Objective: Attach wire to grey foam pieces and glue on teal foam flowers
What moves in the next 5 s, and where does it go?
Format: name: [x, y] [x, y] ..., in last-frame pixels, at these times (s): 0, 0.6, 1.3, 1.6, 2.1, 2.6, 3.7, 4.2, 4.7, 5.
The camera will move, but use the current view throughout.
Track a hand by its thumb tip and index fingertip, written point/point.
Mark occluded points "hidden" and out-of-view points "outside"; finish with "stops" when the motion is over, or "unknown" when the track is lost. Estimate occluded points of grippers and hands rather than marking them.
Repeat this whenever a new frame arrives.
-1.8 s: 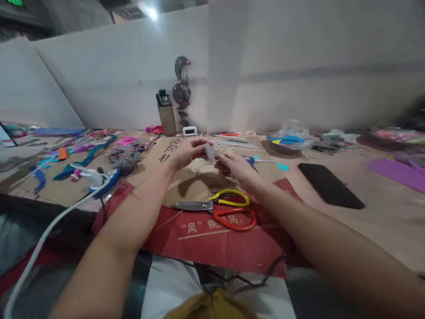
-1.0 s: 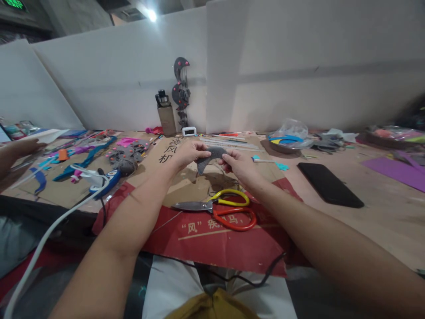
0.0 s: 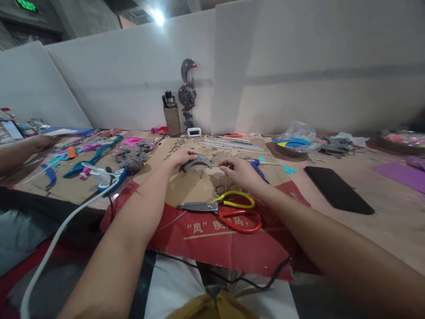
long thin grey-brown string: [220, 184] [219, 184] [212, 161] [214, 161] [215, 156] [222, 146] [213, 122] [200, 186] [205, 172] [206, 172]
left hand: [197, 158]/[199, 158] [198, 166]/[197, 161] [210, 145]/[209, 149] [219, 154]/[216, 157] [216, 148]/[214, 152] [222, 147]/[222, 152] [146, 128]/[152, 127] [167, 123]/[172, 124] [217, 142]/[216, 148] [217, 156]/[218, 159]
right hand: [221, 167]/[218, 167] [215, 165]/[214, 166] [220, 155]/[218, 159] [220, 151]/[220, 155] [219, 152]/[218, 154] [227, 139]/[225, 142] [253, 117]/[246, 126] [217, 185]/[223, 188] [207, 158]/[211, 165] [214, 151]/[217, 141]

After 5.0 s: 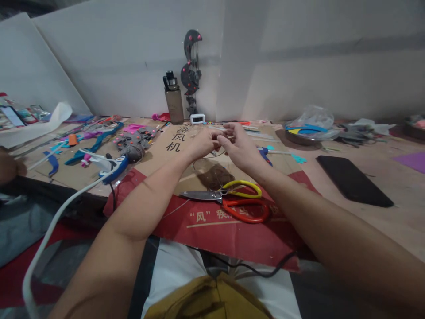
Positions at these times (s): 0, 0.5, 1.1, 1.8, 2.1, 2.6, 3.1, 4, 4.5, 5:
left hand: [222, 143]/[223, 147] [221, 140]/[217, 145] [217, 142]/[215, 144] [220, 131]/[217, 134] [220, 129]/[216, 133] [219, 128]/[220, 134] [224, 133]/[221, 138] [231, 136]/[224, 143] [231, 135]/[223, 142] [218, 131]/[213, 137]
right hand: [218, 137]/[222, 127] [225, 136]/[226, 141] [226, 136]/[228, 142] [221, 140]/[221, 146] [221, 141]/[222, 146] [222, 139]/[223, 145] [227, 131]/[225, 137] [236, 123]/[233, 130] [241, 119]/[239, 126] [240, 120]/[240, 125]

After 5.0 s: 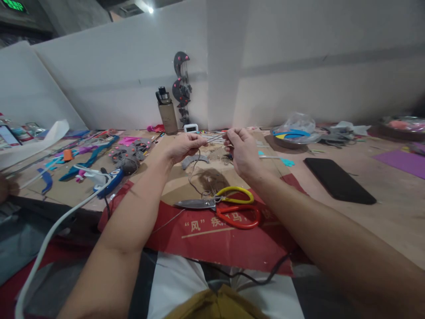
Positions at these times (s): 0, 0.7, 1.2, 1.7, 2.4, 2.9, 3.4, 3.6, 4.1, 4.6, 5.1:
grey crescent moon piece: [195, 159] [195, 159] [195, 159] [195, 159] [190, 159] [186, 156] [200, 142] [210, 123] [213, 121] [213, 122] [194, 151]
long thin grey-brown string: [196, 167] [196, 169] [195, 169] [194, 168] [183, 168] [182, 172] [179, 170] [183, 167] [185, 166] [185, 167] [180, 167]
left hand: [209, 142]/[204, 147] [207, 143]/[204, 148] [207, 144]/[204, 148] [200, 147]/[195, 150] [186, 138]/[182, 142] [189, 139]/[186, 143] [177, 147]/[177, 152] [183, 149]/[183, 153] [186, 152]/[185, 156] [186, 152]/[185, 156] [178, 144]/[178, 148]
right hand: [228, 131]/[228, 135] [227, 133]/[228, 137] [227, 134]/[227, 137] [213, 149]/[214, 152] [202, 160]/[198, 157] [200, 157]/[194, 149] [212, 140]/[211, 136] [219, 136]/[208, 135] [221, 135]/[208, 133] [222, 136]/[208, 133] [203, 160]/[199, 160]

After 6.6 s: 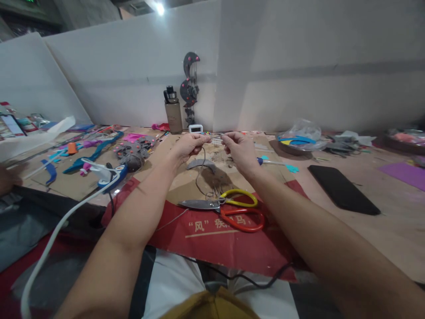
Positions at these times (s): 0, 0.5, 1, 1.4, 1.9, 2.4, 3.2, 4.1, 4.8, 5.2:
long thin grey-brown string: [202, 165] [205, 166] [204, 166] [204, 165] [204, 165] [208, 162] [210, 161] [219, 163] [218, 164] [214, 166]
left hand: [213, 136]/[209, 143] [216, 142]/[215, 147] [218, 142]/[215, 148] [217, 146]/[212, 153] [215, 146]/[207, 152] [206, 140]/[204, 143] [215, 140]/[214, 143] [216, 145]/[217, 149] [216, 146]/[215, 149] [210, 143]/[210, 145]
right hand: [222, 136]/[221, 139] [229, 130]/[229, 134] [230, 131]/[232, 128] [209, 146]/[205, 149] [216, 147]/[214, 151] [217, 147]/[218, 150] [216, 139]/[216, 148] [218, 142]/[219, 146] [240, 147]/[242, 155] [240, 215]/[222, 201]

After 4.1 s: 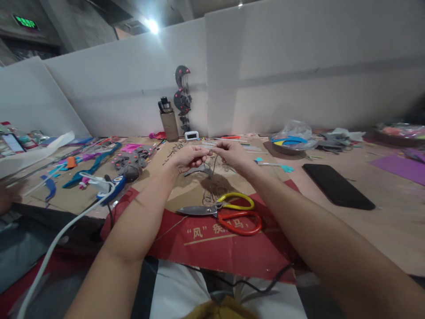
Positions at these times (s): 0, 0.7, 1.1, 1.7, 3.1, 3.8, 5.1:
long thin grey-brown string: [213, 168] [212, 170] [209, 172] [208, 171] [209, 175] [210, 181] [210, 194]
scissors with red and yellow handles: [220, 211] [220, 211] [220, 211] [226, 203] [229, 177] [230, 178] [223, 210]
left hand: [210, 152]/[211, 155] [210, 152]/[210, 155] [204, 149]/[205, 152] [201, 149]/[201, 151] [205, 151]/[209, 150] [208, 156]/[207, 157] [186, 145]/[190, 142]
right hand: [211, 148]/[213, 152] [233, 152]/[235, 159] [238, 219]/[219, 206] [242, 209]/[215, 192] [228, 182]/[230, 187] [228, 186]/[234, 189] [230, 219]/[214, 206]

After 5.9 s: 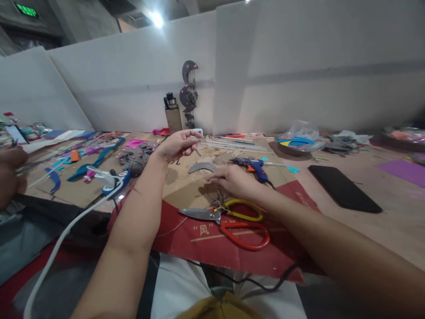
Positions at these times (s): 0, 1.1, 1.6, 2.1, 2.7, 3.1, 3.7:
short piece of grey-brown string: [198, 148] [228, 155] [213, 147] [207, 142] [223, 150] [224, 151] [226, 154]
left hand: [200, 142]/[202, 139] [228, 155]/[224, 154] [217, 146]/[214, 148] [207, 142]/[205, 145] [223, 150]/[219, 155] [226, 152]/[222, 155] [227, 155]/[224, 159]
right hand: [211, 181]/[206, 184] [231, 151]/[231, 156] [235, 173]/[220, 160] [260, 232]/[250, 226] [224, 151]/[222, 145] [226, 149]/[228, 156] [228, 148]/[231, 159]

